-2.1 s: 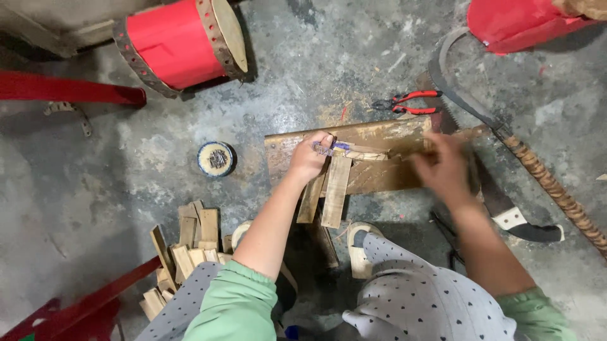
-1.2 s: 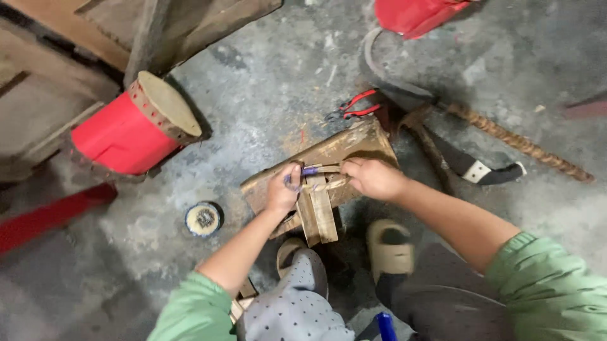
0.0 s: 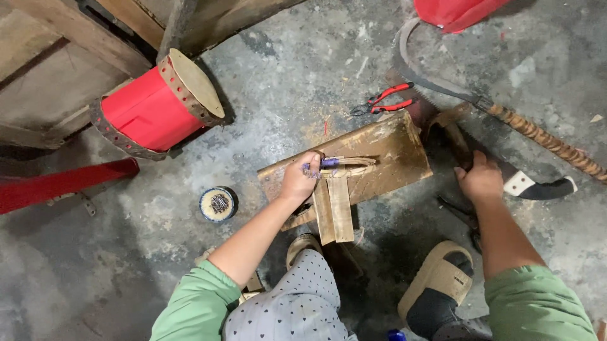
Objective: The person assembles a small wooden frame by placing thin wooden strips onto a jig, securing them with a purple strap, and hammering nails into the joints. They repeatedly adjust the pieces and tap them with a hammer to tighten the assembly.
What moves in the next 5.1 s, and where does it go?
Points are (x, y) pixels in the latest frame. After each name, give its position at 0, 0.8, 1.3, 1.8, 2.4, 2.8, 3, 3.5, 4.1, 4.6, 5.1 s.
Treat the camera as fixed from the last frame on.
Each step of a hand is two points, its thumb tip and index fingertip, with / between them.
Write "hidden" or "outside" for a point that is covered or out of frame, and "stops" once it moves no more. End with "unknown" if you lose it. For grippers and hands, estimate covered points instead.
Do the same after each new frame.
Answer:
wooden-handled hammer: (459, 147) (467, 159) (367, 207) (354, 195) (349, 195) (350, 195) (351, 193) (345, 195) (363, 191) (351, 194) (351, 192)
right hand: (456, 168)/(478, 151) (454, 174)/(471, 176) (369, 229)/(384, 213) (354, 211)/(369, 197) (353, 210)/(368, 193) (356, 212)/(371, 195) (355, 212)/(369, 194) (353, 215)/(368, 197) (363, 211)/(380, 194) (358, 213)/(373, 196) (359, 211)/(375, 194)

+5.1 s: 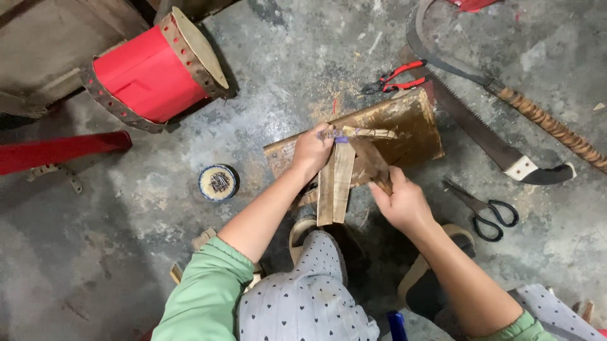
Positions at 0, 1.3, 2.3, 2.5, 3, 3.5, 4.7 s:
bamboo hoop with purple cord and attached slat: (353, 134) (346, 134) (349, 140) (346, 140) (337, 140) stops
wooden-handled hammer: (374, 165) (424, 168) (450, 173) (450, 173) (450, 173) (450, 173) (357, 167)
left hand: (333, 133)/(331, 139) (324, 138)/(326, 138) (327, 133)/(327, 140) (323, 134)/(324, 141) (315, 135)/(317, 141) stops
right hand: (370, 191)/(387, 174) (409, 146)/(418, 130) (348, 199)/(344, 200) (350, 199)/(346, 198) (352, 196)/(350, 197) (390, 160)/(395, 164) (360, 185)/(374, 169)

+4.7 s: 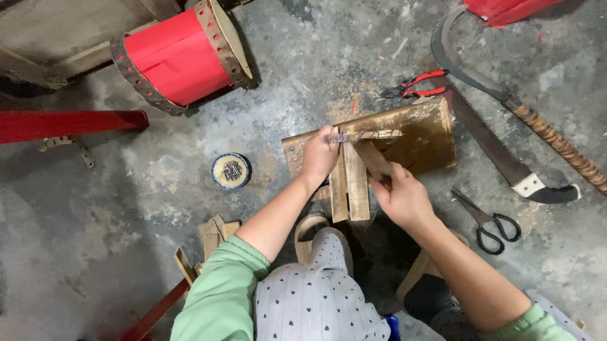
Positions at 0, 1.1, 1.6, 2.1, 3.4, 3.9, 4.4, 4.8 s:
bamboo hoop with purple cord and attached slat: (358, 136) (359, 135) (358, 135) (358, 137) (350, 127) (351, 131) (352, 134) (356, 137)
flat wooden slat: (357, 181) (355, 180) (355, 183) (356, 179) (351, 177) (346, 178) (343, 179) (341, 176)
wooden-handled hammer: (377, 166) (385, 160) (374, 164) (438, 165) (468, 173) stops
left hand: (338, 132)/(337, 142) (339, 132)/(337, 141) (335, 132)/(334, 141) (335, 139)/(340, 144) (322, 166)/(321, 162) (332, 169)/(328, 161) (327, 169)/(325, 148) (334, 166)/(330, 149)
right hand: (374, 184)/(388, 170) (380, 179)/(397, 171) (370, 179)/(386, 170) (440, 175)/(452, 158) (360, 200)/(358, 194) (353, 202)/(351, 195) (345, 202)/(344, 197) (355, 194)/(358, 192)

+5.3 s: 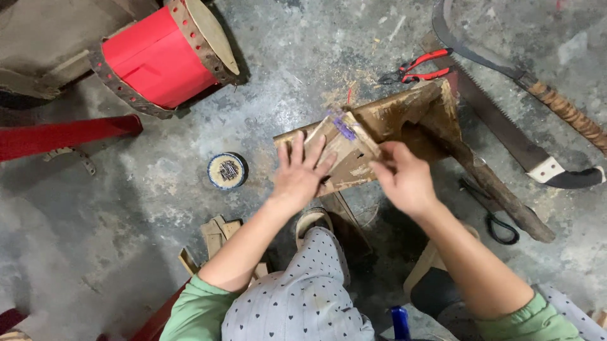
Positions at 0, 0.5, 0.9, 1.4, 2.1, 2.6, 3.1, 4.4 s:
bamboo hoop with purple cord and attached slat: (353, 134) (360, 139) (358, 141) (355, 145) (356, 145) stops
flat wooden slat: (332, 158) (294, 151) (294, 151) (291, 152) (313, 147) (313, 148) (305, 154) (317, 152)
left hand: (318, 192)/(331, 157) (347, 151)/(345, 139) (349, 148)/(351, 142) (335, 143)/(337, 135) (326, 128)/(331, 114) (328, 128)/(334, 114) (335, 155)/(330, 141) (327, 141)/(327, 114)
right hand: (373, 165)/(381, 148) (358, 177)/(363, 169) (355, 182)/(363, 177) (356, 183)/(368, 180) (356, 183)/(368, 179) (353, 185)/(365, 179) (360, 183)/(371, 175) (358, 183)/(366, 178)

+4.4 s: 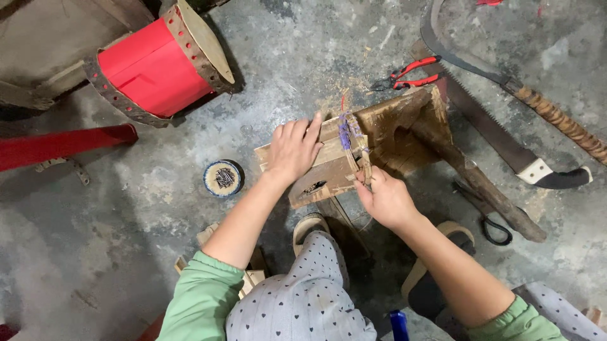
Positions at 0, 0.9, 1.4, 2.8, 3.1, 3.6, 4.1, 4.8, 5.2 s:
bamboo hoop with purple cord and attached slat: (355, 148) (355, 155) (357, 155) (360, 157) (359, 156) (353, 142) (350, 137) (329, 164) (346, 225)
flat wooden slat: (313, 155) (292, 168) (293, 168) (292, 169) (292, 169) (303, 162) (324, 175) (338, 181) (362, 173)
wooden-handled hammer: (466, 166) (466, 166) (466, 166) (386, 154) (386, 154) (472, 155) (486, 159) stops
left hand: (322, 144)/(322, 118) (354, 182)/(355, 155) (354, 180)/(356, 153) (354, 180)/(355, 155) (353, 179)/(355, 154) (332, 141)/(328, 116) (327, 153)/(318, 155) (322, 160)/(323, 151) (338, 187)/(340, 161)
right hand: (353, 185)/(362, 180) (350, 190)/(359, 181) (370, 205)/(371, 181) (382, 168)/(388, 151) (384, 171)/(396, 156) (434, 134)/(452, 119) (357, 172)/(379, 151) (337, 156)/(340, 142) (362, 176)/(359, 165)

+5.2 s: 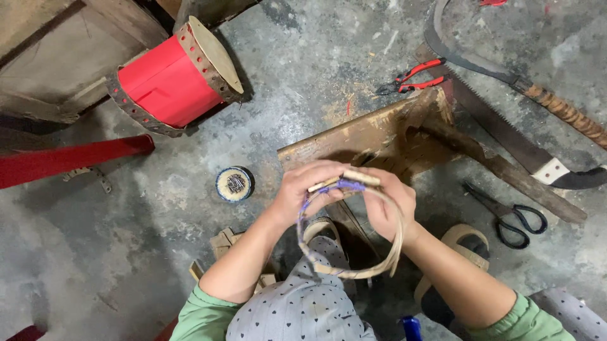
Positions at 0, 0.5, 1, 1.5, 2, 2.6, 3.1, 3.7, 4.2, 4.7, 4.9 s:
bamboo hoop with purple cord and attached slat: (349, 227) (365, 242) (371, 241) (364, 245) (354, 231) (368, 226) (362, 233) (366, 243) (363, 248) (366, 244) (367, 245)
flat wooden slat: (361, 177) (367, 184) (367, 176) (387, 179) (343, 164) stops
left hand: (342, 191)/(343, 166) (351, 202)/(349, 190) (351, 201)/(348, 190) (346, 200)/(343, 190) (336, 190)/(335, 179) (347, 190)/(343, 178) (343, 190)/(341, 181) (348, 199)/(345, 193) (345, 202)/(345, 196) stops
right hand: (365, 180)/(363, 170) (369, 190)/(371, 177) (377, 186)/(377, 170) (394, 179)/(409, 173) (366, 169)/(370, 164) (358, 189)/(355, 181) (349, 194)/(348, 192) (367, 199)/(366, 187) (373, 202)/(367, 193) (379, 199)/(365, 191) (381, 199)/(366, 192)

